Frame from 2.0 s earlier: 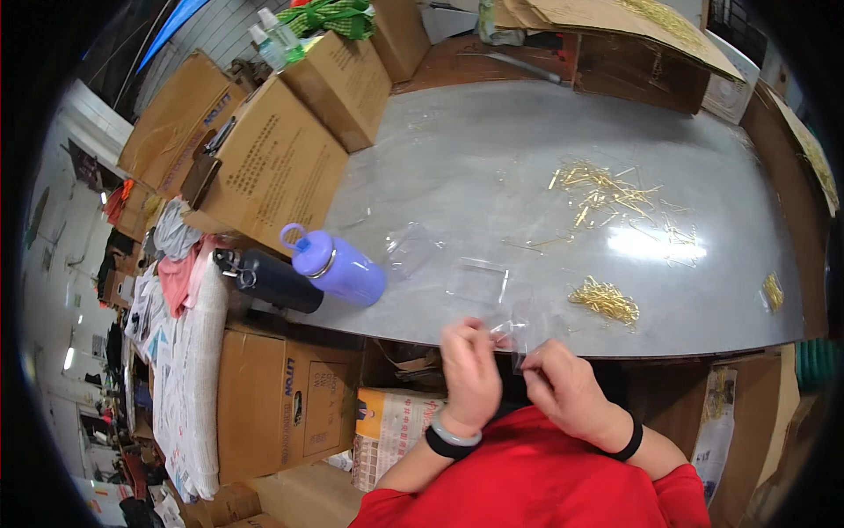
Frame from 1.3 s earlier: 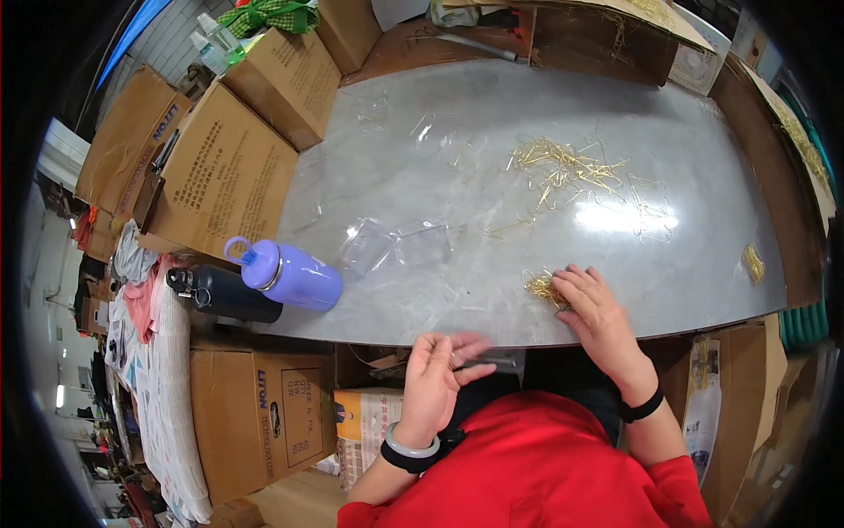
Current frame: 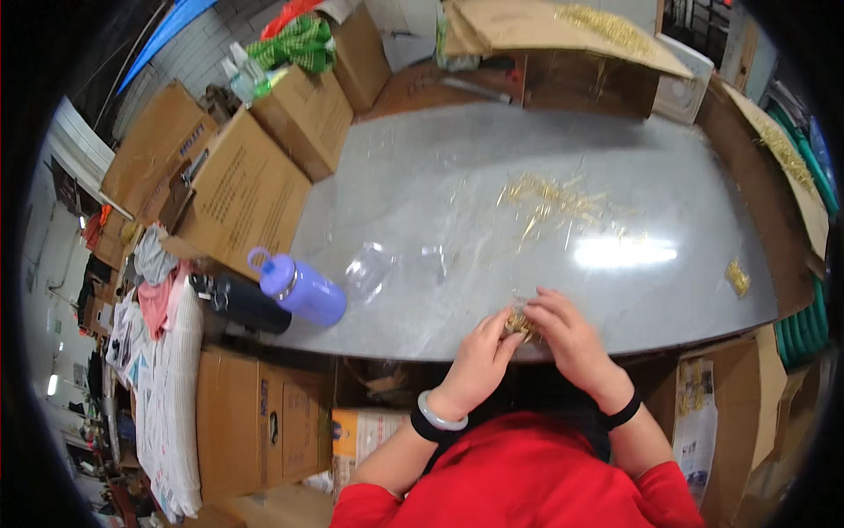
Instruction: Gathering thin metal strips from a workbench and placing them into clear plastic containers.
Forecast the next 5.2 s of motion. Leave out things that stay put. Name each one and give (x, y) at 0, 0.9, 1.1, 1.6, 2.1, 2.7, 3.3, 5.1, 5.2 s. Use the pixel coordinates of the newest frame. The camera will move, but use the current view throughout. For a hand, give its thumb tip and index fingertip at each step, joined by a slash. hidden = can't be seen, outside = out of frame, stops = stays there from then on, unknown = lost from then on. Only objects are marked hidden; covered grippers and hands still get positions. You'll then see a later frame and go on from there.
clear plastic container: (522, 335) (550, 321) (550, 332) (548, 326) (550, 325) (547, 325) (547, 326) (551, 342) (551, 342)
bunch of gold metal strips: (521, 323) (550, 326) (543, 336) (534, 330) (542, 332) (540, 332) (541, 335) (528, 397) (528, 397)
left hand: (520, 342)/(516, 306) (536, 337)/(533, 302) (528, 350)/(527, 311) (529, 345)/(527, 304) (535, 346)/(529, 307) (537, 347)/(529, 307) (538, 347)/(530, 306) (513, 342)/(518, 301) (510, 335)/(523, 299)
right hand: (541, 333)/(529, 309) (575, 333)/(577, 299) (565, 341)/(574, 314) (563, 324)/(561, 306) (574, 331)/(577, 332) (563, 334)/(565, 326) (570, 329)/(573, 337) unknown

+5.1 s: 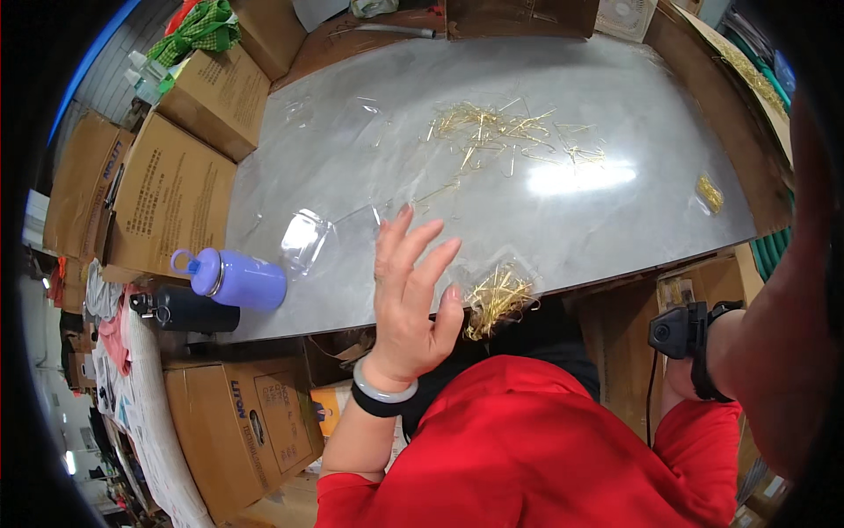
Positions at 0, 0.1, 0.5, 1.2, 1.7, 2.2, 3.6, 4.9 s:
bunch of gold metal strips: (498, 301) (498, 301) (498, 301) (498, 301) (498, 301) (498, 301) (498, 301) (511, 344)
left hand: (464, 290)/(458, 243) (460, 282)/(465, 240) (460, 282)/(465, 246) (184, 461)/(168, 455) (218, 475)/(206, 469) (273, 484)/(269, 461) (409, 505)/(402, 497) (481, 335)/(476, 330)

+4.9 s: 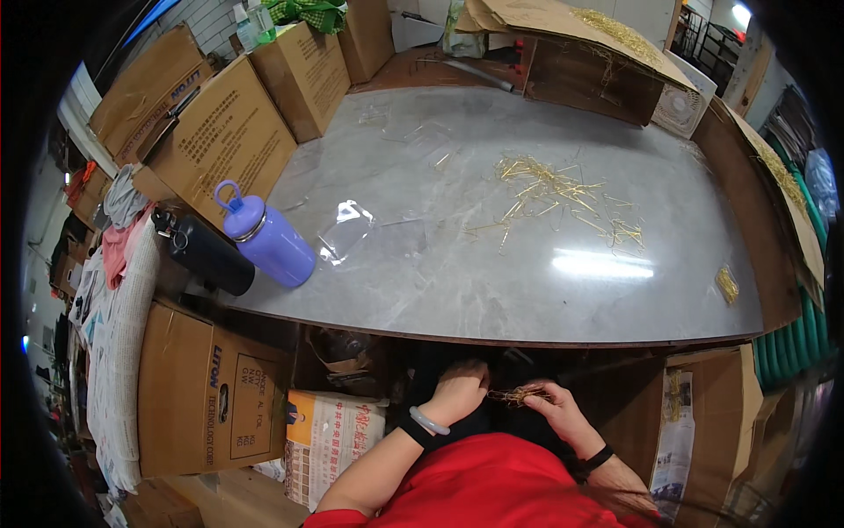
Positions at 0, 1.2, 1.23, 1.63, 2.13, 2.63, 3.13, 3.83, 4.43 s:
bunch of gold metal strips: (517, 395) (659, 184) (661, 183) (646, 167) stops
loose gold metal strips: (551, 190) (551, 190) (551, 190) (551, 190) (534, 202) (550, 229) (559, 245) (542, 248) (539, 258)
left hand: (486, 381)/(482, 376) (446, 282)/(430, 262) (446, 283)/(424, 254) (501, 351)/(505, 328) (506, 339)/(501, 295) (527, 348)/(518, 294) (529, 338)/(510, 278) (527, 343)/(516, 273) (527, 329)/(528, 283)
right hand: (524, 400)/(520, 390) (664, 187)/(659, 182) (668, 182)/(664, 178) (636, 197)/(660, 180) (538, 278)/(531, 239) (549, 310)/(557, 269) (580, 317)/(593, 288) (567, 319)/(557, 290) (544, 281)/(554, 273)

